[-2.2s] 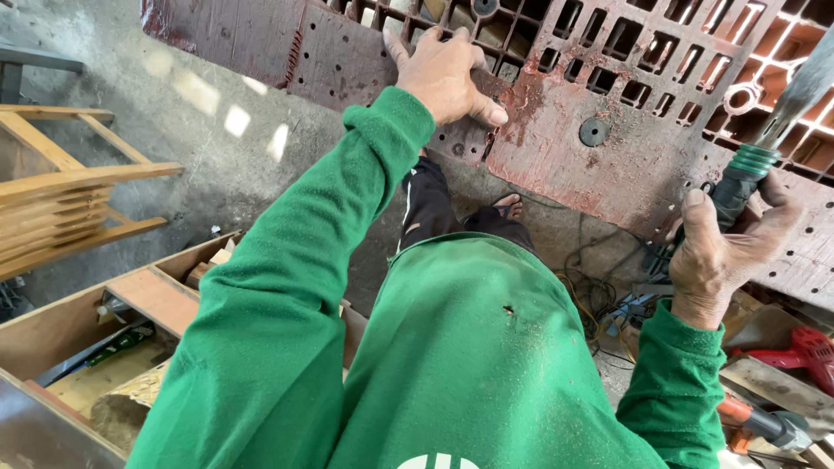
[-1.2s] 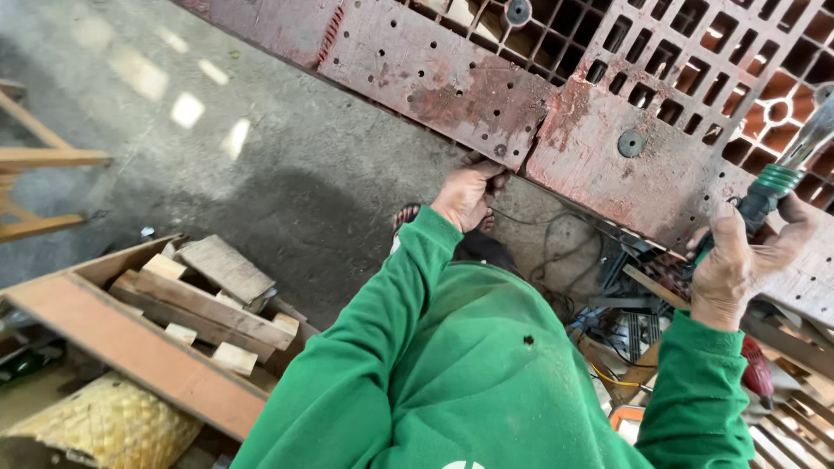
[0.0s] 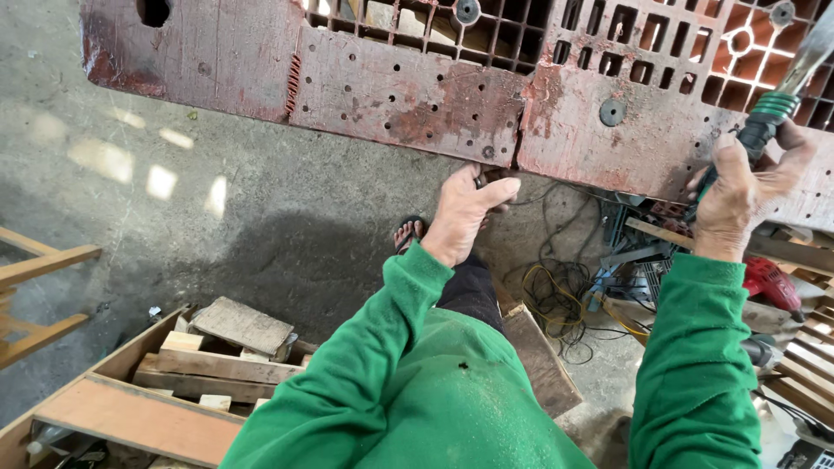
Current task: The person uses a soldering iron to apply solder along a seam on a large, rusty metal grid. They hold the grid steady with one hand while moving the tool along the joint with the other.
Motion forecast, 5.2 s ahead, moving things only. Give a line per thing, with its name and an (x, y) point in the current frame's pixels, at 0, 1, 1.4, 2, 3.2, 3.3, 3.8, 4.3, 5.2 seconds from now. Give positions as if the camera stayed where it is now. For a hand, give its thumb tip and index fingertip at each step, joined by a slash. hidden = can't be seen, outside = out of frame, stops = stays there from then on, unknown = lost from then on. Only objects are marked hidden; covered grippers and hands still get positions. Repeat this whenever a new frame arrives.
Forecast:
green-handled soldering iron: (778, 102) (771, 140) (744, 245) (718, 210) (764, 55) stops
long screwdriver with reddish-brown handle: hidden outside outside outside outside outside (691, 372) (763, 360) (544, 299)
left hand: (512, 183)/(509, 176) outside/(817, 180) (768, 274)/(748, 262) (775, 249)/(754, 259) (559, 263)/(521, 251) (475, 241)/(433, 233) (476, 191)/(473, 189) (471, 204)/(453, 182) (455, 173)/(462, 173)
right hand: (726, 157)/(767, 131) (811, 219)/outside outside outside (710, 344)/(711, 294) (678, 323)/(677, 273) (664, 321)/(659, 266) (655, 325)/(654, 275) (611, 324)/(612, 274)

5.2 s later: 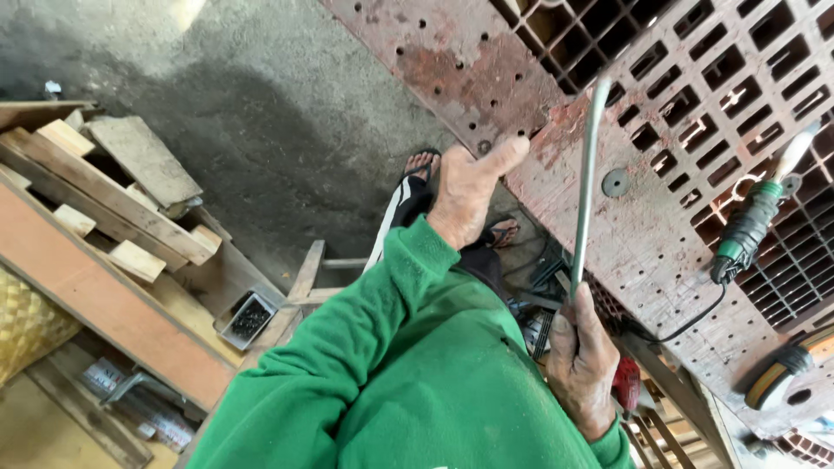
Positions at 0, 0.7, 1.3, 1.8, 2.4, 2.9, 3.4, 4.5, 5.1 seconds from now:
long screwdriver with reddish-brown handle: (580, 254) (539, 232) (547, 248) (543, 257) (545, 257) (535, 233) (657, 204) (740, 204) (740, 204)
left hand: (515, 152)/(517, 155) (512, 143)/(509, 138) (484, 138)/(497, 129) (472, 135)/(479, 153) (482, 147)/(491, 130) (477, 130)/(493, 138) (491, 171)/(496, 165) (793, 138)/(766, 139) outside
right hand: (559, 317)/(581, 284) (527, 295)/(546, 258) (524, 305)/(546, 270) (525, 311)/(547, 278) (525, 309)/(543, 273) (520, 297)/(542, 258) (620, 266)/(659, 236) (768, 283)/(807, 273) (775, 213)/(762, 217)

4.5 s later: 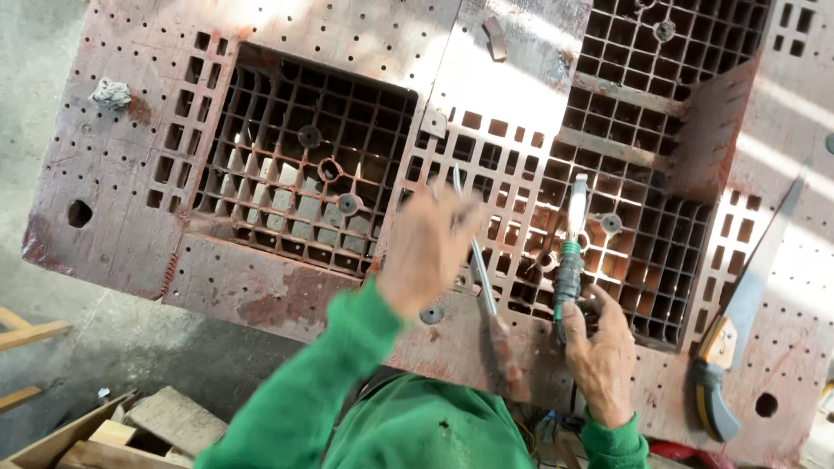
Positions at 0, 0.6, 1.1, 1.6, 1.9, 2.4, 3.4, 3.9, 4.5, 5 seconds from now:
green-handled soldering iron: (571, 249) (565, 227) (686, 396) (451, 398) (445, 408) (465, 383) (462, 371) (463, 372) (463, 370) (464, 365)
small rectangular reddish plastic strip: (495, 39) hidden hidden (340, 216) (326, 231) (311, 235) (316, 229) stops
small squarish reddish plastic piece: (434, 124) hidden hidden hidden hidden hidden (368, 230) (373, 220) stops
left hand: (481, 212)/(476, 215) (528, 23)/(520, 29) (447, 88)/(451, 92) (338, 223)/(339, 218) (323, 226)/(319, 213) (301, 262)/(304, 252) (370, 236)/(374, 227) (375, 225)/(376, 215) stops
right hand: (569, 302)/(596, 284) (545, 252)/(547, 256) (672, 375)/(665, 375) (439, 442)/(454, 438) (442, 449)/(458, 447) (467, 433)/(499, 415) (462, 431)/(484, 369) (464, 426)/(485, 367) (466, 424)/(485, 364) (466, 416)/(489, 359)

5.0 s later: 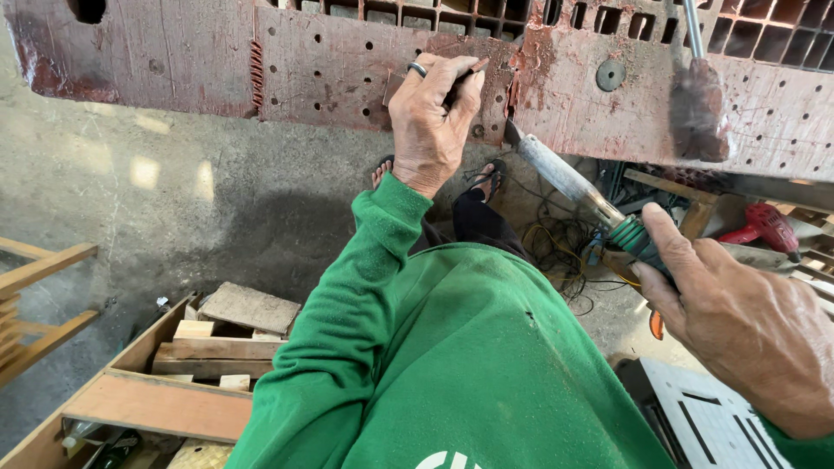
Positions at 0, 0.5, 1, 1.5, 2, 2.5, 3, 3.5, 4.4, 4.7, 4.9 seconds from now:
green-handled soldering iron: (618, 223) (634, 218) (639, 223) (672, 247) (661, 241) (653, 241) (658, 237) (652, 236) (649, 230) (654, 224) (660, 220)
small squarish reddish plastic piece: (478, 65) (473, 79) (480, 116) (522, 137) (512, 139) hidden hidden hidden hidden hidden hidden
left hand: (479, 75)/(477, 58) (470, 96)/(470, 75) (473, 122)/(474, 117) (522, 146)/(513, 136) (516, 147)/(503, 142) (507, 142)/(496, 146) (508, 132)/(491, 136) (516, 117)/(494, 122) (517, 126)/(478, 116) (509, 126)/(472, 143) (500, 180)/(474, 175)
right hand: (642, 279)/(661, 208) (661, 279)/(676, 206) (672, 285)/(683, 207) (681, 298)/(699, 238) (671, 290)/(689, 230) (666, 289)/(680, 231) (670, 284)/(682, 226) (664, 283)/(675, 227) (663, 276)/(671, 222) (664, 272)/(672, 216) (668, 268)/(669, 214)

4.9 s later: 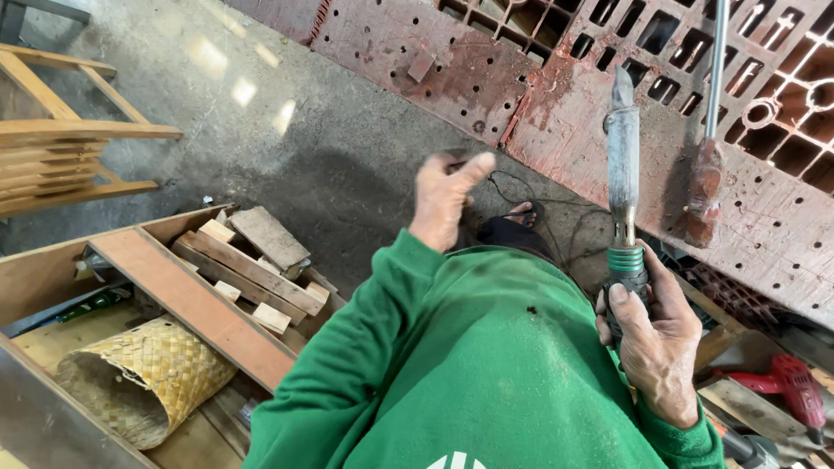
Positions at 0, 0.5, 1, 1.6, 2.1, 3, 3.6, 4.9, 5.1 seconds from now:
green-handled soldering iron: (624, 242) (626, 245) (613, 242) (616, 251) (622, 251) (546, 251) (533, 224) (547, 224) (539, 223)
left hand: (485, 158)/(469, 154) (503, 127)/(490, 133) (521, 113)/(511, 124) (515, 104)/(494, 122) (502, 99)/(497, 121) (510, 118)/(497, 141) (511, 120)/(504, 132) (505, 126)/(497, 149) (500, 125)/(495, 139)
right hand: (616, 289)/(637, 242) (616, 293)/(640, 248) (606, 290)/(628, 244) (611, 292)/(630, 247) (613, 295)/(622, 256) (532, 290)/(552, 265) (523, 258)/(539, 237) (538, 258)/(549, 236) (534, 262)/(552, 238)

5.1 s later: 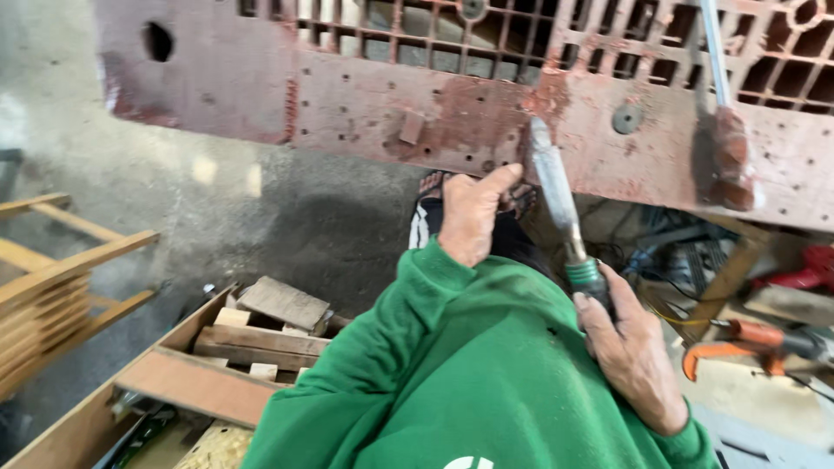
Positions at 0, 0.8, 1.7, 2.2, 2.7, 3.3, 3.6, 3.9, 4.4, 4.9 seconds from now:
green-handled soldering iron: (577, 258) (593, 259) (556, 256) (548, 261) (544, 257) (568, 263) (582, 260) (592, 257) stops
left hand: (513, 172)/(512, 186) (508, 163)/(517, 177) (507, 161)/(513, 172) (510, 154)/(512, 163) (503, 161)/(503, 170) (508, 173)/(505, 184) (517, 169)/(503, 183) (521, 168)/(507, 180) (517, 169)/(507, 183) (511, 164)/(511, 180)
right hand: (585, 302)/(593, 267) (600, 300)/(592, 273) (556, 294)/(557, 267) (546, 299)/(551, 273) (542, 294)/(550, 267) (571, 302)/(569, 274) (591, 301)/(587, 269) (599, 299)/(597, 265) (603, 296)/(600, 262) (600, 303)/(598, 272)

